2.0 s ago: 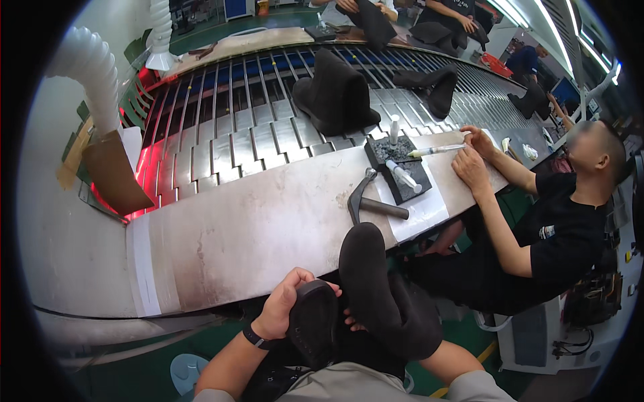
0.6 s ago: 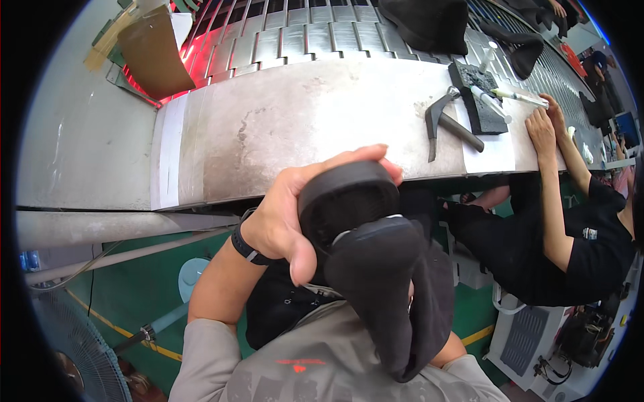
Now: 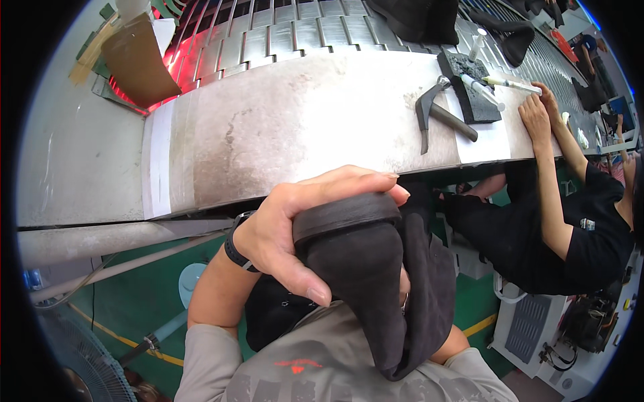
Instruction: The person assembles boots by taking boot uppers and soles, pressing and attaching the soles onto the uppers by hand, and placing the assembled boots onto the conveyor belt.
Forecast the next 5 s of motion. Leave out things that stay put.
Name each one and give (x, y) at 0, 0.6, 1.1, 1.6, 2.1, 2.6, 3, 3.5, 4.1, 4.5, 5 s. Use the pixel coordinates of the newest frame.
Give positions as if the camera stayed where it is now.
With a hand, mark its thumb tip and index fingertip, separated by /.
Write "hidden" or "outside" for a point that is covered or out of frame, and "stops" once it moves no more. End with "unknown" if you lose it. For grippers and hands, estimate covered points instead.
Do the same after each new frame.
black suede boot upper: (380, 281) (378, 282) (383, 280) (386, 272) (378, 207) (318, 78) (310, 68) (305, 66) (302, 102) (303, 106) (304, 76)
black rubber boot sole: (346, 213) (348, 211) (351, 212) (350, 207) (385, 83) (366, 44) (355, 45) (334, 45) (325, 50) stops
left hand: (319, 319)/(386, 179) (321, 304)/(388, 178) (333, 298)/(390, 176) (354, 283)/(382, 164) unknown
right hand: (360, 286)/(370, 227) (368, 286)/(372, 238) (371, 282)/(372, 245) (377, 278)/(378, 251) (411, 246)/(362, 218) (339, 158)/(355, 119) (339, 2)/outside (304, 22)/outside (311, 47)/(319, 7) (316, 55)/(316, 15) (306, 13)/(343, 10)

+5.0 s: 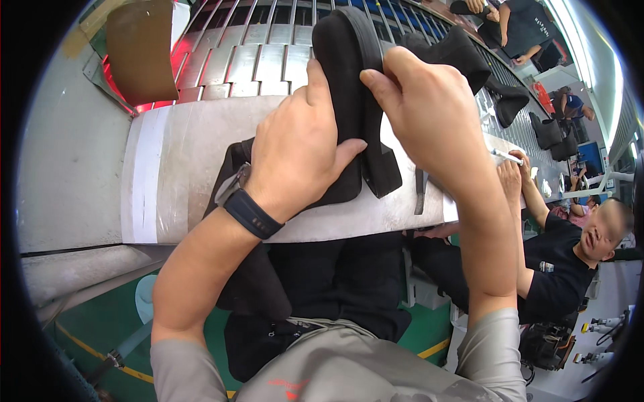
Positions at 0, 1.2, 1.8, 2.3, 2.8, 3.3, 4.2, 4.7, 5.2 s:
black suede boot upper: (340, 131) (380, 182) (347, 210) (307, 239) (301, 237) (290, 229) (294, 219) (295, 213) (294, 213)
black rubber boot sole: (373, 111) (446, 152) (412, 180) (372, 226) (373, 232) (371, 227) (368, 213) (366, 204) (364, 213)
left hand: (353, 139)/(313, 60) (362, 188)/(359, 94) (355, 214)/(368, 166) (337, 234)/(365, 219) (351, 239)/(363, 219) (339, 236)/(356, 222) (343, 242)/(354, 219) (347, 247)/(356, 224) (340, 239)/(350, 219)
right hand: (366, 67)/(399, 75) (482, 184)/(450, 194) (431, 246)/(440, 243) (354, 283)/(381, 281) (361, 286)/(364, 278) (370, 304)/(382, 285) (376, 282)/(409, 290) (382, 240)/(387, 267) (375, 228)/(374, 242)

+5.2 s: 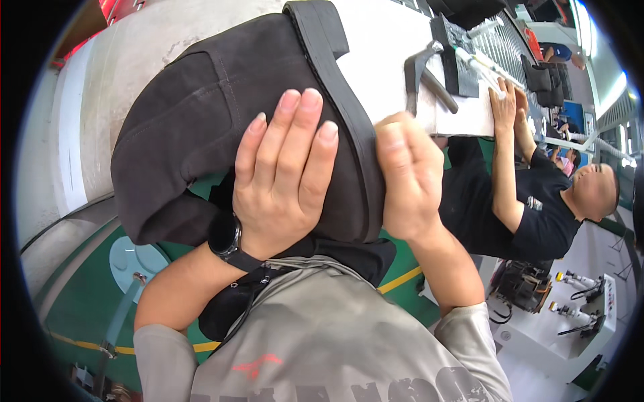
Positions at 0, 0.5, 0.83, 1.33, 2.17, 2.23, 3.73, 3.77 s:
black suede boot upper: (247, 116) (239, 110) (247, 132) (302, 5) (361, 4) outside (491, 281) (487, 285)
black rubber boot sole: (350, 111) (344, 84) (337, 102) (450, 42) (460, 36) (459, 29) (534, 239) (531, 244)
left hand: (316, 149)/(332, 115) (319, 157)/(333, 115) (259, 117)/(247, 17) (449, 62)/outside (481, 70)/outside (486, 65)/outside (481, 289)/(515, 256) (476, 290)/(508, 262)
right hand: (365, 132)/(362, 154) (337, 150)/(343, 99) (317, 203)/(358, 109) unknown

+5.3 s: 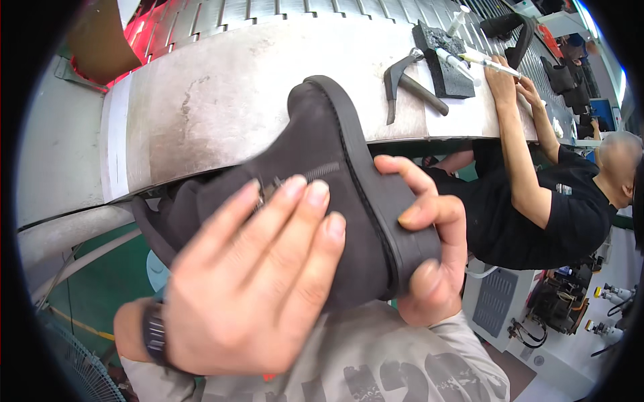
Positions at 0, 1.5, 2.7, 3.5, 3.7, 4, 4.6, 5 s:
black suede boot upper: (287, 206) (211, 145) (200, 176) (222, 161) (219, 153) (251, 141) (258, 140) (256, 139)
black rubber boot sole: (374, 186) (320, 210) (268, 199) (284, 183) (275, 166) (316, 132) (315, 144) (319, 140)
left hand: (294, 252)/(320, 208) (333, 321)/(252, 207) (254, 276)/(206, 237) (233, 257)/(246, 199) (227, 232)/(244, 189) (278, 214)/(280, 172) (325, 168)/(288, 67) (325, 163)/(291, 67)
right hand: (410, 269)/(402, 207) (315, 220)/(305, 166) (296, 205)/(260, 150) (317, 183)/(278, 154) (301, 179)/(258, 140) (344, 119)/(332, 59) (338, 138)/(317, 116) (330, 130)/(335, 126)

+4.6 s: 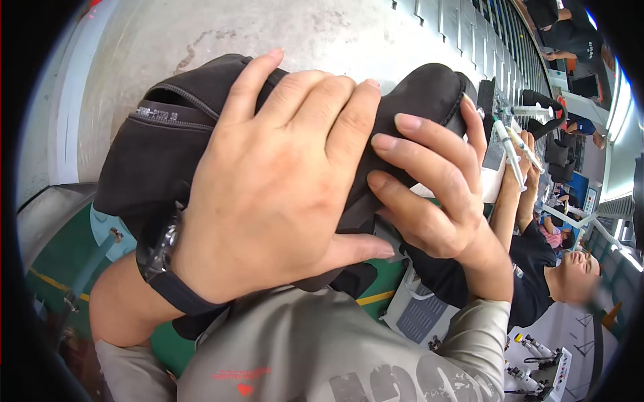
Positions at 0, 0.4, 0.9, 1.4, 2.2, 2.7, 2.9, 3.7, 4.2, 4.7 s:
black suede boot upper: (282, 166) (281, 167) (279, 164) (286, 149) (298, 153) (280, 151) (283, 165) (203, 104) (291, 106) (305, 112)
black rubber boot sole: (364, 209) (371, 207) (384, 193) (398, 196) (409, 187) (383, 173) (377, 185) (322, 191) (412, 106) (416, 111)
left hand: (362, 234)/(375, 86) (362, 227)/(382, 90) (365, 208)/(377, 95) (364, 222)/(384, 106) (377, 205)/(387, 92) (387, 179)/(376, 83) (385, 183)/(389, 89) (220, 195)/(190, 127) outside/(295, 15) (354, 11)/(290, 27)
right hand: (383, 195)/(381, 173) (384, 191)/(396, 196) (381, 180)/(466, 112) (434, 183)/(401, 202) (548, 117)/(484, 59) (452, 24)/(418, 40) (491, 22)/(426, 43) (414, 50)/(395, 82) outside outside

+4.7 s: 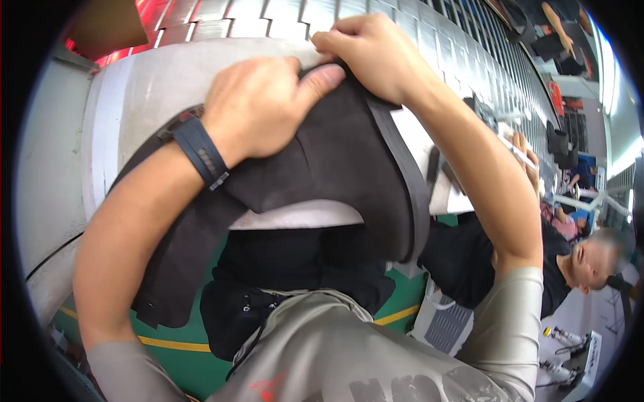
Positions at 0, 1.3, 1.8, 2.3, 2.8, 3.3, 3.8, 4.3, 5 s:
black suede boot upper: (307, 161) (380, 130) (479, 270) (462, 234) (444, 246) (355, 296) (342, 298) (463, 296) (316, 267)
black rubber boot sole: (397, 146) (494, 150) (532, 248) (527, 194) (512, 209) (431, 255) (424, 252) (474, 319) (353, 190)
left hand: (332, 71)/(283, 88) (472, 78)/outside (452, 293)/(502, 267) (486, 298)/(515, 263) (479, 293)/(495, 279) (374, 333)/(382, 332) (365, 338)/(380, 336) (547, 319)/(566, 174) (371, 202)/(363, 73)
right hand: (319, 35)/(330, 47) (537, 178)/(514, 104) (547, 250)/(552, 220) (465, 283)/(551, 172) (490, 254)/(533, 205) (425, 286)/(452, 281) (398, 298)/(426, 282) (384, 320)/(494, 212) (327, 273)/(365, 246)

